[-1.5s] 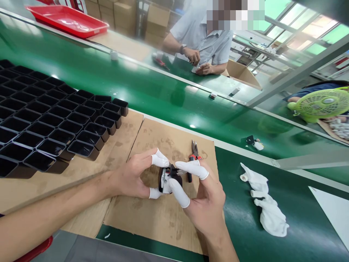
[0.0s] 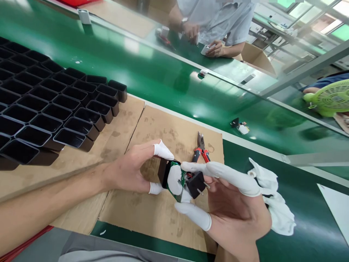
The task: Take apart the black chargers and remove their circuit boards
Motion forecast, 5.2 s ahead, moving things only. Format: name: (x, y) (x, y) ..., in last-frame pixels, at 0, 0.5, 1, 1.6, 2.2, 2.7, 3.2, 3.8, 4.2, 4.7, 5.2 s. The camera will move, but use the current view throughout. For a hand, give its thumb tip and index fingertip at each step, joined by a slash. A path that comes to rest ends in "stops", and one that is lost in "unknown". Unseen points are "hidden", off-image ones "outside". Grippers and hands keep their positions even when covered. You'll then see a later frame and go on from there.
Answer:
black charger casing: (165, 172) (164, 173) (163, 173) (162, 173) (164, 175) (162, 174) (162, 169) (162, 170) (162, 156) (159, 157) (177, 153)
circuit board with wired black plug cap: (181, 182) (176, 181) (176, 179) (173, 176) (173, 176) (172, 175) (170, 169) (171, 170) (167, 155) (169, 149) (170, 131)
left hand: (165, 186)/(175, 163) (163, 185)/(175, 164) (164, 186)/(174, 165) (164, 188)/(175, 166) (165, 185)/(174, 166) (161, 184)/(168, 168) (162, 180)/(169, 163) (166, 184)/(171, 160) (166, 174)/(166, 145) (171, 173)/(165, 142) (180, 174)/(176, 151)
right hand: (176, 202)/(215, 166) (172, 201)/(200, 166) (172, 197)/(197, 166) (168, 187)/(181, 157) (171, 184)/(179, 158) (162, 183)/(167, 153) (165, 177)/(170, 152) (168, 182)/(183, 157) (168, 180)/(156, 170) (168, 173)/(172, 165) (188, 164)/(183, 145)

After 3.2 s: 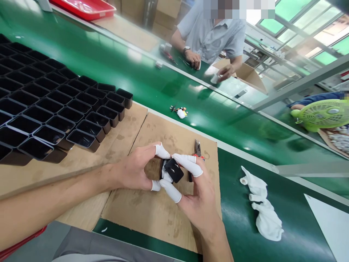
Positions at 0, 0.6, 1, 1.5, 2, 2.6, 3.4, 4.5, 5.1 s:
black charger casing: (162, 170) (163, 171) (163, 159) (161, 160) (177, 157) (167, 147) (162, 148) (161, 153) (161, 156)
circuit board with wired black plug cap: (170, 171) (171, 172) (168, 158) (170, 153) (171, 137) (164, 132) (159, 136) (159, 141) (158, 140)
black tweezers: hidden hidden hidden hidden (216, 232) (216, 232) (211, 212) (207, 186) (195, 182)
left hand: (162, 181)/(170, 165) (165, 184)/(172, 162) (166, 176)/(167, 149) (171, 175)/(166, 147) (179, 175)/(175, 155) (177, 170)/(166, 145) (174, 163)/(164, 145) (171, 170)/(159, 151) (168, 171)/(161, 155)
right hand: (165, 178)/(171, 155) (167, 183)/(182, 160) (167, 181)/(160, 170) (168, 175)/(174, 165) (187, 166)/(182, 150) (168, 165)/(173, 153) (205, 204)/(212, 207) (187, 169)/(180, 164) (184, 169)/(174, 172)

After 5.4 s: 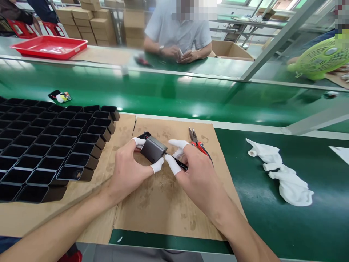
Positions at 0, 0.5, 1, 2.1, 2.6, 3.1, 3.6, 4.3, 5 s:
circuit board with wired black plug cap: (145, 136) (142, 131) (142, 131) (152, 132) (149, 133) (149, 133) (145, 132) stops
black tweezers: (179, 163) (174, 158) (175, 161) (192, 160) (187, 162) (187, 162) (180, 161) (179, 165) (179, 165)
left hand: (161, 159)/(150, 148) (152, 152)/(147, 141) (152, 151)/(146, 141) (163, 157)/(151, 142) (166, 158)/(152, 144) (162, 157)/(152, 143) (160, 154)/(150, 142) (156, 154)/(149, 141) (155, 154)/(147, 141)
right hand: (171, 156)/(166, 148) (160, 154)/(154, 155) (161, 157)/(152, 156) (176, 153)/(168, 154) (172, 155)/(164, 157) (172, 154)/(165, 157) (170, 154)/(164, 153) (164, 155)/(157, 159) (164, 156)/(156, 159)

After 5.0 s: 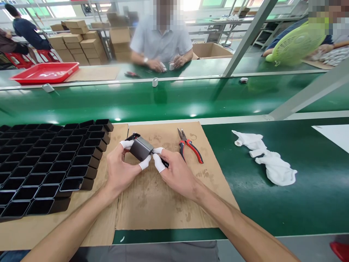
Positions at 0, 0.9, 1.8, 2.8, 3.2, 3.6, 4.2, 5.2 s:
black charger casing: (141, 149) (144, 147) (145, 148) (142, 149) (142, 149) (142, 148) (144, 146) (149, 155)
circuit board with wired black plug cap: (133, 137) (143, 135) (140, 137) (134, 136) (134, 136) (134, 136) (145, 135) (162, 152)
black tweezers: (164, 162) (167, 151) (169, 156) (165, 161) (164, 160) (164, 159) (167, 153) (167, 163)
left hand: (146, 156)/(138, 145) (151, 153)/(143, 145) (155, 156)/(143, 146) (147, 155)/(139, 144) (147, 156)/(139, 144) (148, 155)/(138, 143) (151, 155)/(144, 144) (152, 152)/(153, 152)
right hand: (153, 156)/(147, 160) (163, 150)/(159, 151) (159, 153)/(150, 152) (156, 155)/(149, 159) (155, 155)/(148, 160) (155, 155)/(147, 157) (164, 148)/(159, 148) (150, 164)/(152, 142)

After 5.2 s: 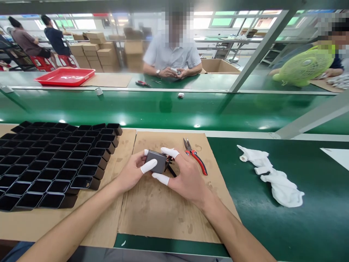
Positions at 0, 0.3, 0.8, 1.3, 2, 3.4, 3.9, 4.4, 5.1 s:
black charger casing: (156, 162) (149, 161) (149, 162) (148, 160) (145, 161) (158, 171) (148, 154) (144, 148) (147, 152)
circuit board with wired black plug cap: (168, 161) (162, 162) (165, 163) (165, 162) (161, 162) (169, 169) (157, 150) (153, 144) (156, 149)
red and black pliers: (192, 153) (192, 153) (192, 153) (192, 153) (192, 153) (192, 153) (188, 152) (181, 158) (177, 161)
left hand: (160, 160)/(159, 160) (156, 158)/(153, 161) (154, 159)/(153, 161) (152, 154)/(151, 159) (155, 161)/(148, 158) (154, 174)/(156, 164) (154, 162)/(147, 144) (147, 155)/(140, 139) (145, 157)/(143, 140)
right hand: (155, 170)/(160, 150) (160, 166)/(158, 159) (161, 167)/(163, 168) (164, 166)/(166, 167) (160, 169)/(159, 149) (169, 174)/(152, 153) (182, 160)/(193, 167) (183, 154)/(195, 168) (175, 160)/(188, 170)

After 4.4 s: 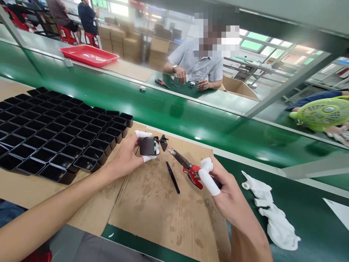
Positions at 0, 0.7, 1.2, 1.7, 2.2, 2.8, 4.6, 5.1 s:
black charger casing: (148, 146) (150, 151) (150, 152) (150, 154) (148, 160) (120, 128) (140, 198) (140, 198)
circuit board with wired black plug cap: (159, 145) (161, 151) (161, 152) (160, 156) (157, 162) (194, 158) (179, 168) (179, 168)
red and black pliers: (191, 170) (184, 170) (183, 170) (176, 171) (170, 176) (221, 178) (214, 245) (214, 245)
left hand: (155, 155)/(152, 138) (152, 157)/(154, 139) (150, 157)/(155, 142) (145, 158)/(155, 145) (143, 160)/(148, 158) (123, 136)/(123, 128) unknown
right hand: (196, 167)/(203, 183) (184, 169)/(194, 183) (183, 172)/(194, 184) (176, 172)/(180, 173) (176, 179)/(173, 182) (215, 179)/(214, 185) unknown

